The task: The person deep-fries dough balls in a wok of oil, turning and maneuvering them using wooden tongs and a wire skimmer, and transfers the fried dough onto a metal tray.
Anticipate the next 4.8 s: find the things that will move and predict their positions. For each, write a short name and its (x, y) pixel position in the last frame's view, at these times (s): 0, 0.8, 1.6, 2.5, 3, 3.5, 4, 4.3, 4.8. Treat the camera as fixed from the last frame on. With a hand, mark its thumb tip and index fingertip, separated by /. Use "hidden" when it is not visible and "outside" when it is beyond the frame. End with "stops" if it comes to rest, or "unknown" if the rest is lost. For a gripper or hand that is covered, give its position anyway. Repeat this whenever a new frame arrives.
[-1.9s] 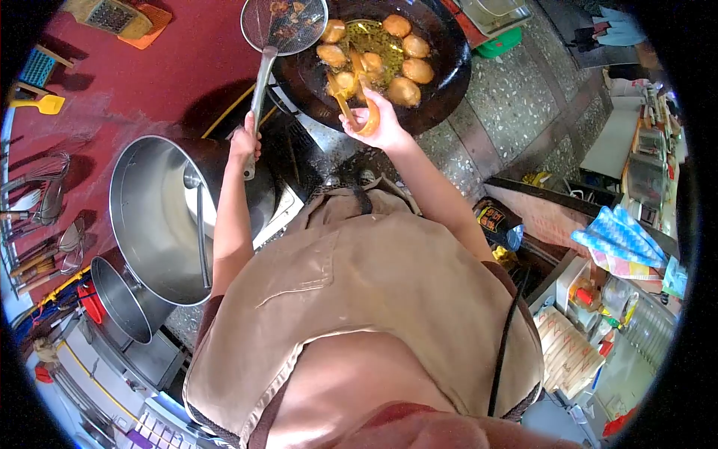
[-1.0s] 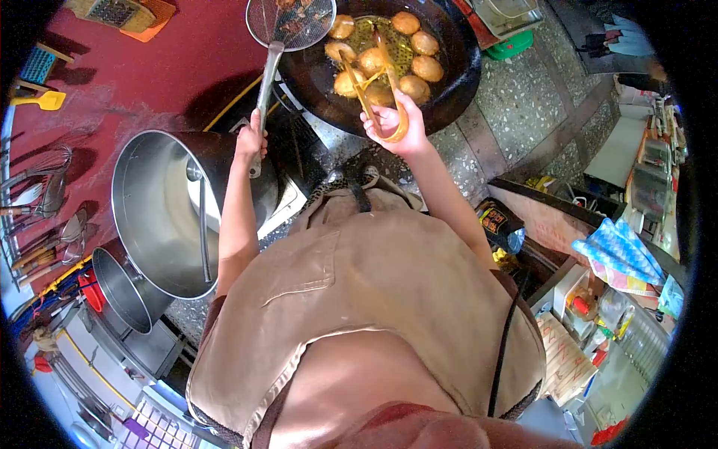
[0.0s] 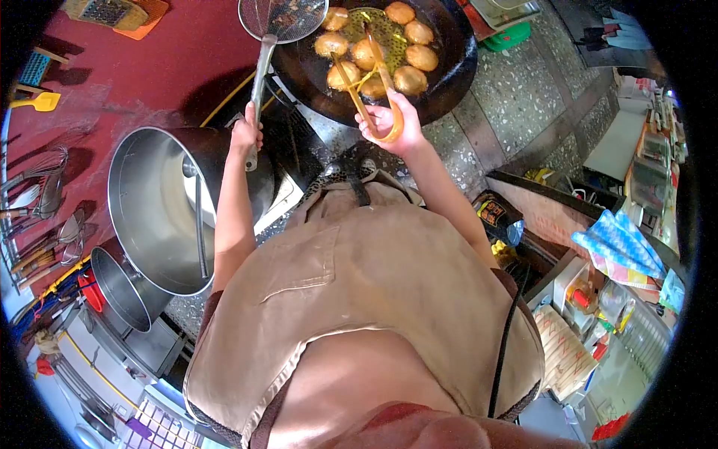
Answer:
wooden tongs: (369, 88) (405, 87) (411, 111) (415, 93) (450, 95) (461, 106) (390, 75) (389, 60) (379, 46)
right hand: (392, 90)/(361, 110) (427, 90)/(388, 103) (425, 122)/(412, 136) (419, 128)/(416, 123) (454, 109)/(442, 116) (468, 125)/(455, 132) (402, 83)/(382, 97) (394, 68)/(394, 78) (389, 54)/(389, 64)

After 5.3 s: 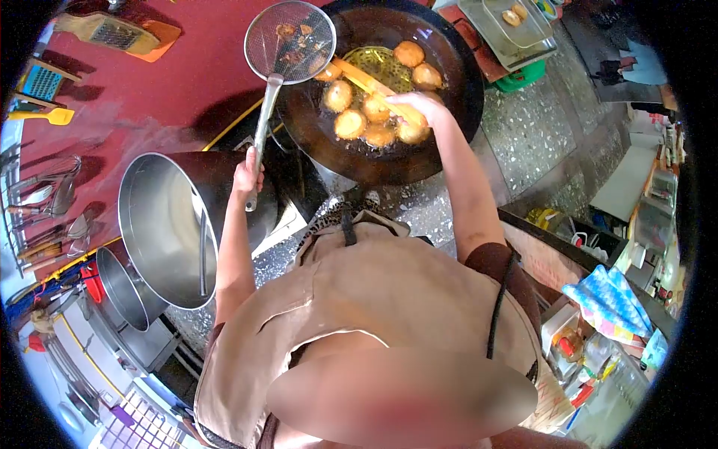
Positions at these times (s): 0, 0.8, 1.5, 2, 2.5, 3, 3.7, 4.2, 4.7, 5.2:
wire skimmer with metal handle: (276, 80) (264, 72) (328, 131) (288, 124) (263, 134) (267, 133) (274, 130) (278, 129) (285, 132) (293, 132)
wooden tongs: (378, 91) (376, 103) (384, 140) (414, 179) (393, 176) (382, 167) (377, 136) (400, 144) (397, 176) (391, 172)
darker orange fried dough ball: (328, 70) (322, 76) (355, 107) (303, 102) (274, 110) (278, 107) (284, 105) (288, 103) (296, 106) (307, 108)
golden fried dough ball: (338, 95) (338, 95) (338, 95) (338, 95) (338, 95) (338, 95) (345, 116) (356, 112) stops
golden fried dough ball: (377, 108) (377, 108) (377, 108) (377, 108) (377, 108) (377, 108) (377, 122) (374, 119) (383, 128) (383, 128)
left hand: (251, 146)/(260, 171) (257, 158)/(256, 168) (307, 199)/(304, 202) (282, 198)/(281, 203) (266, 209)/(263, 217) (270, 207)/(269, 213) unknown
right hand: (388, 101)/(388, 109) (389, 114)/(389, 123) (392, 186)/(423, 154) (421, 221)/(453, 193) (408, 213)/(434, 185) (391, 196)/(413, 167) (390, 170)/(417, 143) (403, 180)/(433, 157) (405, 209)/(430, 183) (400, 206)/(420, 180)

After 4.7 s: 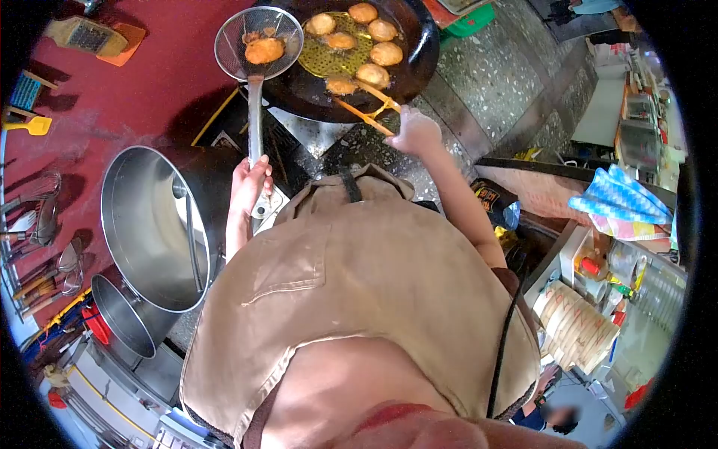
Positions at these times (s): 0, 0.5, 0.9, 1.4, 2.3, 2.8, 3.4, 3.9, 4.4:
wire skimmer with metal handle: (256, 81) (264, 80) (260, 77) (250, 80) (284, 84) (299, 92) (294, 93) stops
wooden tongs: (372, 110) (366, 107) (370, 112) (346, 115) (389, 106) (349, 91) (373, 102) (373, 107) (370, 107)
darker orange fried dough ball: (264, 51) (273, 52) (270, 47) (259, 49) (295, 55) (315, 62) (325, 61) (334, 61) (327, 63)
golden fried dough ball: (341, 84) (337, 87) (334, 89) (311, 85) hidden hidden hidden hidden hidden
left hand: (266, 156)/(265, 165) (270, 159)/(270, 165) (268, 154)/(268, 164) (262, 158)/(261, 166) (288, 164)/(284, 173) (302, 172)/(296, 180) (300, 181)/(294, 188) stops
right hand: (389, 140)/(406, 111) (383, 139)/(396, 110) (381, 144)/(403, 124) (358, 143)/(382, 124) (397, 148)/(426, 119) (363, 132)/(387, 102) (390, 121)/(381, 125) (388, 127)/(379, 132) (381, 132)/(379, 128)

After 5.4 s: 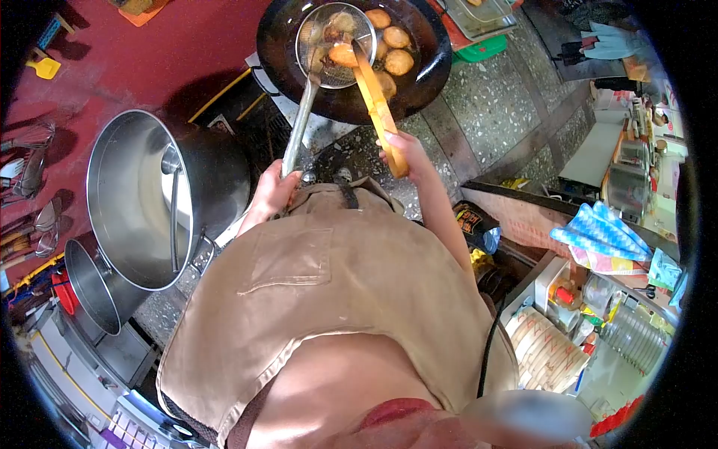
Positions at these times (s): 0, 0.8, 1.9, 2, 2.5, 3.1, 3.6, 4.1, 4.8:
wire skimmer with metal handle: (314, 81) (296, 69) (309, 76) (309, 76) (307, 77) (312, 77) (312, 81) stops
wooden tongs: (378, 108) (373, 113) (372, 116) (376, 117) (416, 110) (454, 58) (431, 44) (432, 31) (423, 36)
darker orange fried dough ball: (343, 55) (337, 89) stops
golden fried dough ball: (398, 62) (398, 62) (398, 62) (398, 62) (398, 62) (398, 62) (406, 54) (408, 50) (409, 40)
left hand: (299, 173)/(295, 172) (277, 154)/(270, 154) (279, 138)/(268, 149) (279, 137)/(268, 148) (277, 134)/(268, 145) (281, 144)/(273, 157) (289, 153)/(280, 165) stops
right hand: (387, 134)/(381, 133) (393, 141)/(410, 110) (385, 143)/(405, 129) (390, 147)/(411, 129) (417, 147)/(448, 131) (473, 73)/(477, 62) (455, 54)/(453, 40) (454, 48)/(457, 32) (442, 59)/(452, 34)

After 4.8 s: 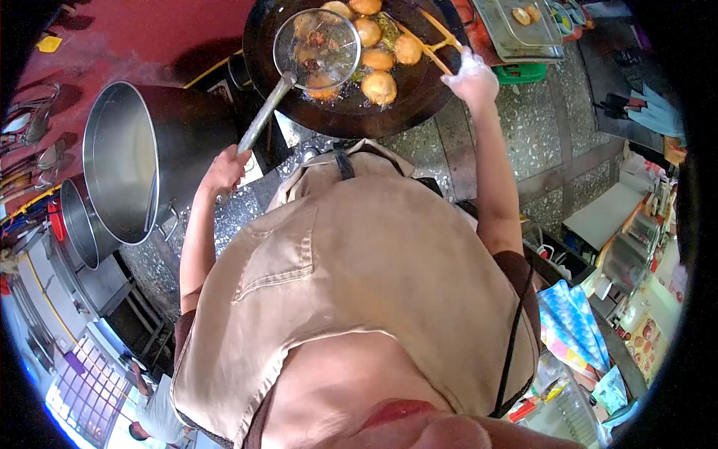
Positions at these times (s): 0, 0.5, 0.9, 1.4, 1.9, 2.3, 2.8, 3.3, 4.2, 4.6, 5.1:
wire skimmer with metal handle: (287, 81) (288, 80) (289, 79) (291, 79) (284, 84) (278, 88) (289, 78) (285, 78) (273, 92) (263, 105) (264, 108)
wooden tongs: (432, 46) (468, 75) (449, 79) (441, 57) (524, 64) (517, 65) (508, 74) (487, 103) (532, 50) (529, 37) (518, 33)
golden fried dough ball: (407, 49) (411, 43) (411, 43) (407, 24) (386, 10) stops
left hand: (249, 151)/(241, 164) (249, 151)/(241, 164) (249, 152)/(241, 165) (248, 153)/(239, 166) (246, 157)/(239, 168) (239, 164)/(229, 177) (249, 146)/(240, 161) (246, 142)/(236, 152) (242, 168)/(238, 177) (240, 179)/(235, 187) (242, 180)/(237, 189)
right hand: (447, 77)/(469, 51) (479, 112)/(501, 85) (463, 110)/(478, 88) (448, 89)/(450, 76) (524, 72)/(506, 67) (523, 76)/(500, 65) (520, 84)/(483, 72) (492, 121)/(462, 110) (536, 52)/(519, 50) (527, 38)/(519, 46) (517, 34)/(511, 40)

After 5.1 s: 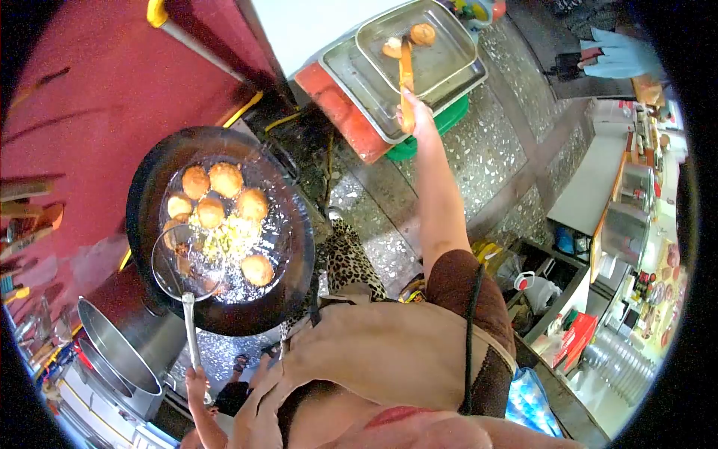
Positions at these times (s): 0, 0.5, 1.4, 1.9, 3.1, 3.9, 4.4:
wire skimmer with metal handle: (188, 299) (189, 296) (181, 310) stops
wooden tongs: (407, 85) (309, 249) (236, 305) (236, 307) (251, 306) (262, 328) (234, 298)
fried dough ball with white patch: (394, 47) (254, 149) (191, 295) stops
left hand: (198, 367)/(198, 369) (196, 362)/(195, 363) (191, 356)/(189, 352) stops
right hand: (404, 90)/(401, 99) (333, 291)/(325, 264) (256, 339)/(275, 310) (256, 332)/(264, 311) (274, 338)/(288, 311) (288, 359)/(296, 331) (268, 324)/(262, 303)

